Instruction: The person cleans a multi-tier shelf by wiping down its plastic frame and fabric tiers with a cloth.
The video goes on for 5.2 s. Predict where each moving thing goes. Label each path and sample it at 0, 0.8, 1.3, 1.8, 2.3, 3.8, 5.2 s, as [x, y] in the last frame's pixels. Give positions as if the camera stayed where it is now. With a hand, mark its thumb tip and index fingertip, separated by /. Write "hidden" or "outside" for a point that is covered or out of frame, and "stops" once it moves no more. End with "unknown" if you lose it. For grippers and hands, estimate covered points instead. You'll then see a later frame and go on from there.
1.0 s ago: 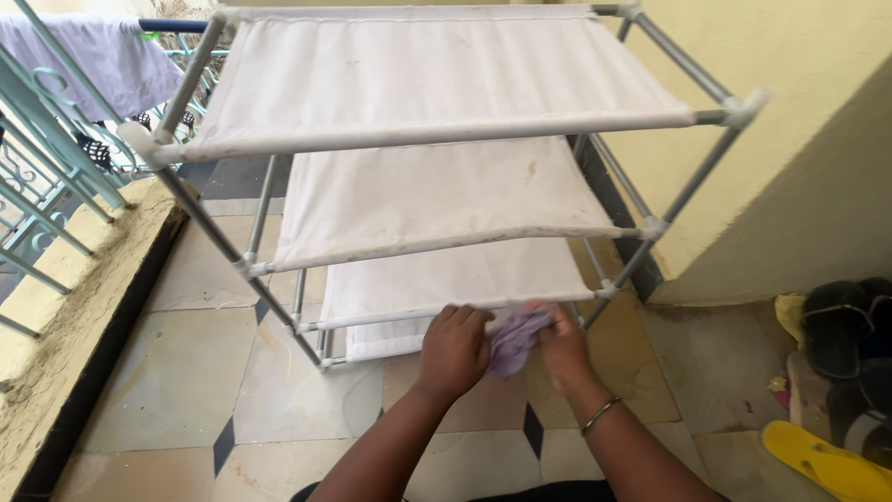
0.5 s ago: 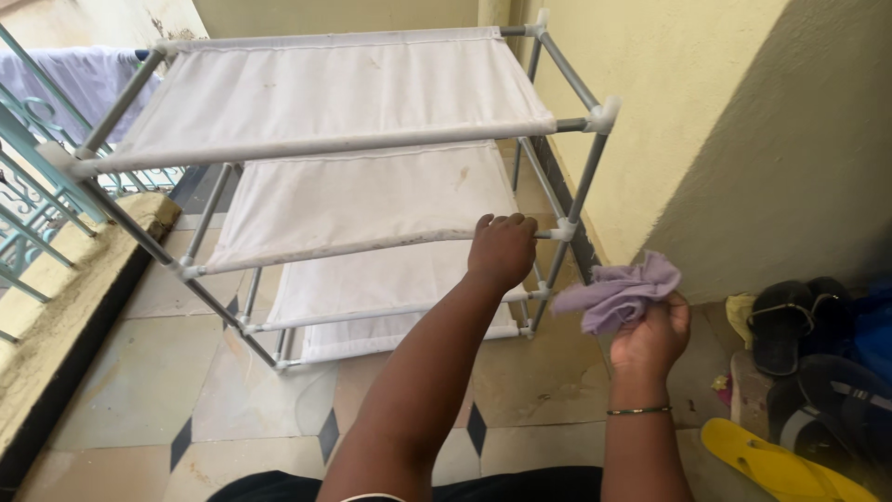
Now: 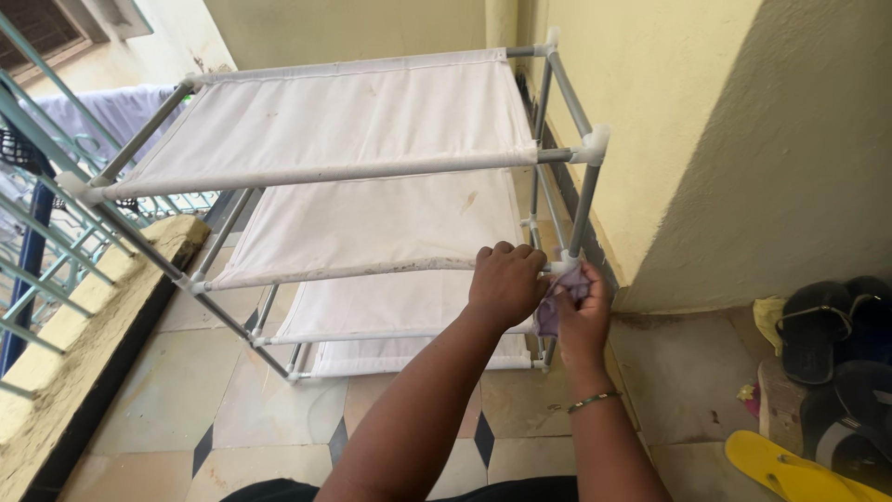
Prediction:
purple cleaning cloth: [560, 296] [550, 302] [554, 296] [556, 293] [542, 369] [542, 349] [499, 315]
multi-tier shelf with white fabric tiers: [376, 223] [366, 228] [360, 225] [358, 229] [357, 222] [356, 223] [377, 194]
left hand: [546, 281]/[537, 269] [545, 277]/[528, 270] [542, 275]/[525, 268] [539, 275]/[527, 266] [510, 309]/[533, 283] [484, 353]/[498, 310] [451, 355]/[455, 329]
right hand: [559, 289]/[572, 268] [554, 292]/[554, 279] [556, 287]/[556, 272] [559, 285]/[564, 269] [542, 347]/[548, 329] [553, 328]/[545, 319] [504, 314]/[504, 298]

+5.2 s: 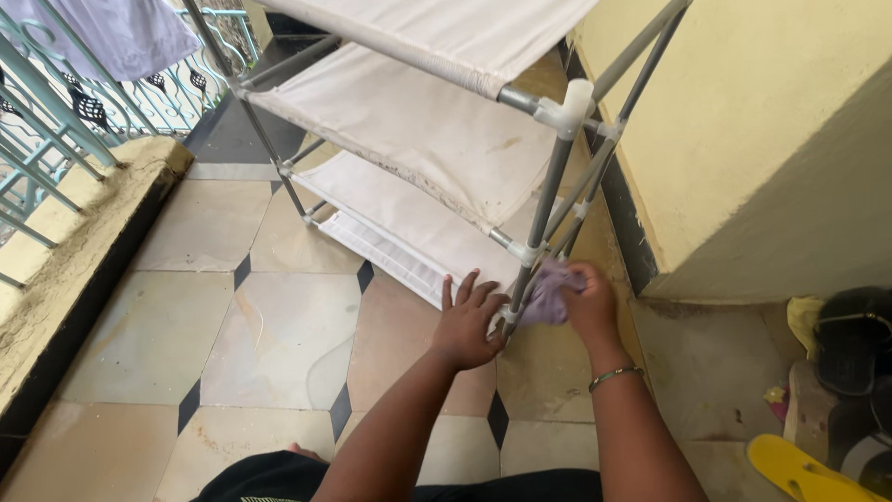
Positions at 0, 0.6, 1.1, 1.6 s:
purple cleaning cloth: [549, 291] [548, 274] [507, 293] [485, 301]
multi-tier shelf with white fabric tiers: [432, 137] [429, 141] [423, 154] [417, 143]
left hand: [494, 329]/[502, 302] [518, 325]/[506, 311] [467, 342]/[452, 333] [458, 335]/[451, 318]
right hand: [556, 291]/[558, 274] [528, 298]/[523, 288] [506, 295]/[499, 285] [487, 302]/[479, 293]

